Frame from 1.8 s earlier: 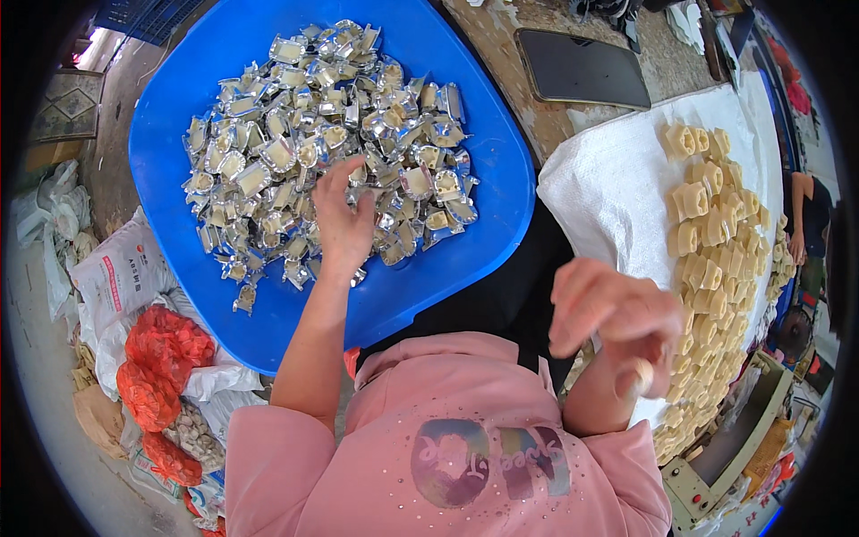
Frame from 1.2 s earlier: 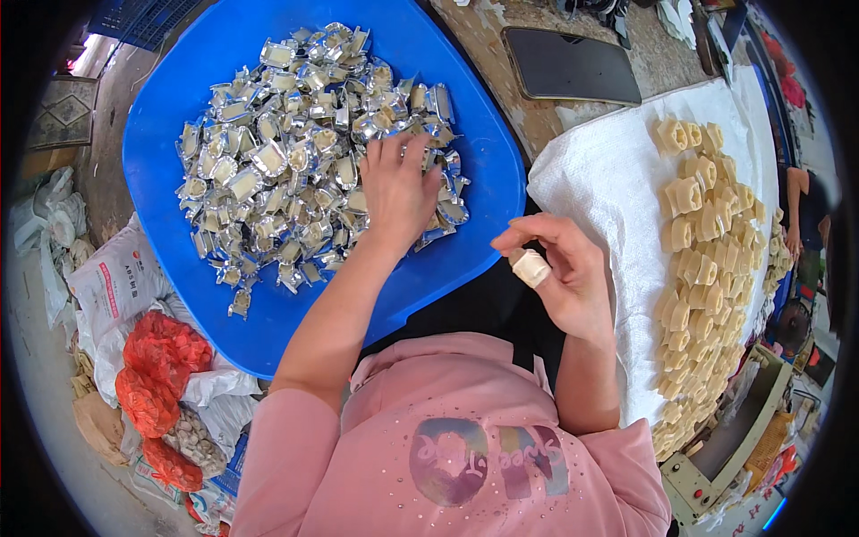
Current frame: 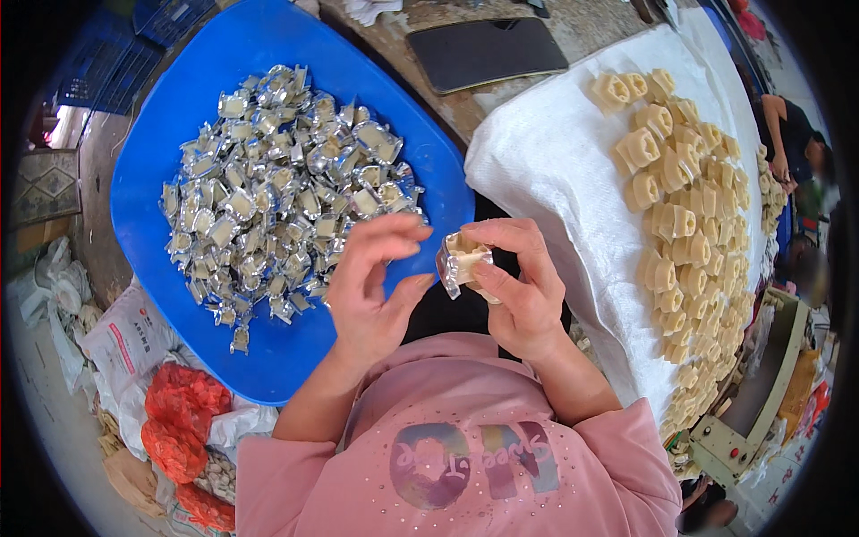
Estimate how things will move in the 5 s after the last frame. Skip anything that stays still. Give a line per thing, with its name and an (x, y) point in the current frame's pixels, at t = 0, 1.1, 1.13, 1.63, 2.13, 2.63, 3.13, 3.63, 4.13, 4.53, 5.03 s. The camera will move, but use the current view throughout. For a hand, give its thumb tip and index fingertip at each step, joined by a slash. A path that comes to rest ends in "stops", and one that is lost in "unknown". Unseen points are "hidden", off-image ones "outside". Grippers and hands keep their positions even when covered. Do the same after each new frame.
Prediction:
cream plastic part with silver foil: (460, 263) (417, 287) (417, 286) (437, 317) (462, 302) (446, 301) (443, 308) (467, 308) (481, 345) (482, 353) (486, 359)
left hand: (436, 277)/(419, 244) (509, 309)/(494, 300) (505, 308)/(491, 302) (493, 337)/(491, 334) (465, 333)/(453, 320) (446, 339)/(429, 331) (439, 340)/(426, 331) (451, 329)/(452, 327) (453, 362)/(473, 335) (457, 373)/(469, 355) (458, 381)/(454, 376)
right hand: (461, 276)/(469, 267) (535, 322)/(546, 313) (534, 323)/(544, 314) (511, 345)/(518, 328) (479, 332)/(479, 318) (457, 331)/(447, 326) (450, 344)/(448, 334) (472, 330)/(457, 305) (470, 354)/(462, 330) (476, 363)/(464, 344) (473, 369)/(473, 355)

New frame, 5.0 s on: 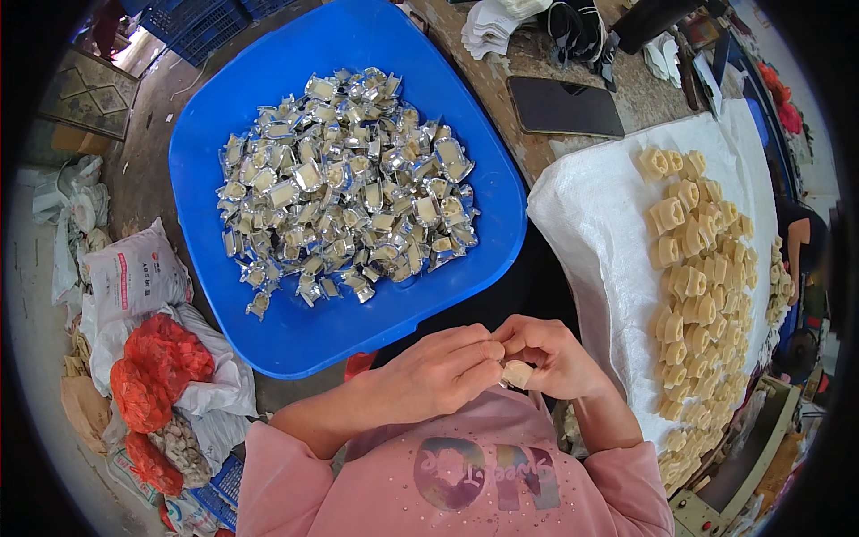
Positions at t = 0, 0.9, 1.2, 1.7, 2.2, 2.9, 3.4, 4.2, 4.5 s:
cream plastic part with silver foil: (503, 377) (466, 320) hidden hidden hidden hidden hidden hidden hidden
cream plastic part with silver foil: hidden hidden hidden (425, 146) (411, 207) (415, 250) (428, 269) (447, 243) hidden
left hand: (485, 382)/(486, 372) (446, 325)/(455, 318) (353, 261)/(355, 255) (364, 277)/(367, 255) (411, 234)/(400, 207) (400, 267)/(390, 256) (420, 275)/(411, 268) (376, 182)/(380, 155) (364, 119)/(373, 104)
right hand: (499, 374)/(502, 362) (463, 325)/(456, 305) (466, 201)/(461, 181) (448, 145)/(430, 135) (426, 211)/(436, 198) (430, 264)/(416, 237) (442, 279)/(431, 254) (471, 258)/(456, 232) (480, 247)/(470, 213)

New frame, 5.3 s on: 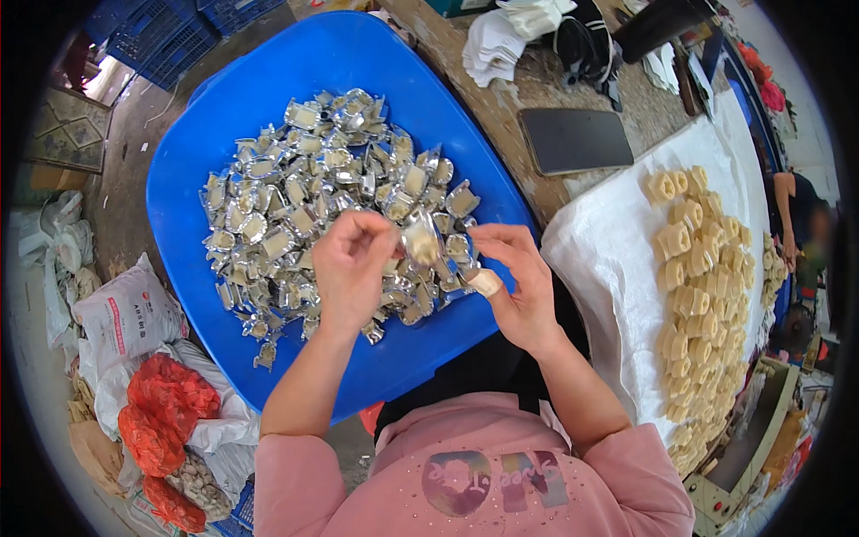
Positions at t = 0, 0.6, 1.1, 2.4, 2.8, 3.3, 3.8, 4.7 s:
cream plastic part with silver foil: (420, 240) (460, 306) (466, 307) (474, 318) (471, 316) (478, 331) (467, 334) hidden
left hand: (389, 229)/(386, 226) (473, 331)/(458, 288) (469, 328)/(465, 292) (472, 331)/(474, 286) (467, 328)/(461, 286) (466, 338)/(469, 325) (459, 336)/(459, 329) (333, 176)/(329, 140)
right hand: (474, 275)/(473, 247) (477, 321)/(479, 299) (475, 333)/(472, 312) (494, 326)/(489, 321) (498, 322)/(483, 312) (497, 328)/(493, 323) (480, 309)/(474, 320) (480, 229)/(469, 197)

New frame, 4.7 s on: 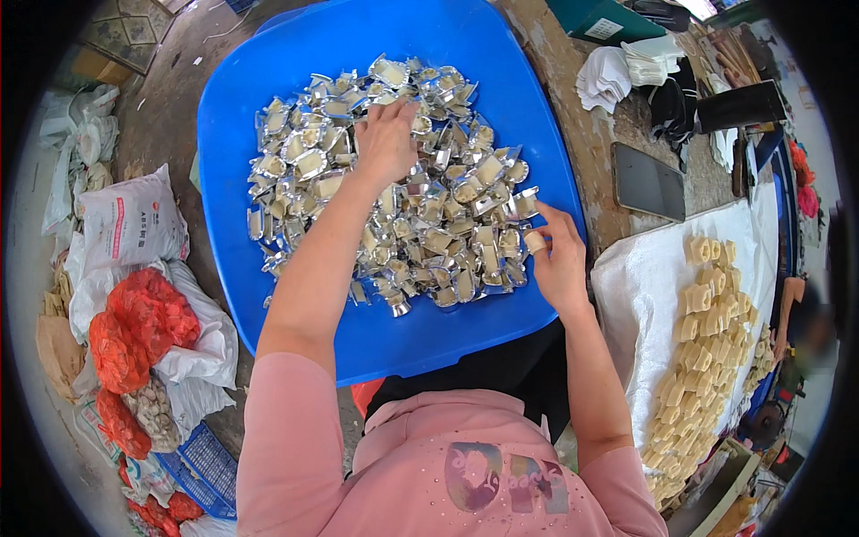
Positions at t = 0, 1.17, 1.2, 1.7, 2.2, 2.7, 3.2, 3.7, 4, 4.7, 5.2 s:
cream plastic part with silver foil: hidden (543, 332) (544, 333) (540, 331) (543, 330) (547, 321) (539, 335) (521, 325) (517, 313) hidden hidden
left hand: (406, 140)/(413, 104) (526, 335)/(530, 326) (526, 338)/(531, 329) (533, 333)/(533, 323) (541, 336)/(538, 320) (541, 327)/(535, 315) (520, 336)/(527, 339) (515, 326)/(520, 308) (503, 319)/(506, 274) (444, 112)/(443, 87) (442, 111)/(441, 92)
right hand: (536, 236)/(537, 202) (527, 328)/(548, 301) (526, 331)/(549, 306) (522, 329)/(542, 308) (526, 329)/(538, 306) (537, 333)/(544, 312) (552, 346)/(547, 281) (529, 324)/(534, 273) (525, 310)/(538, 257) (540, 289)/(549, 255) (543, 296)/(548, 271)

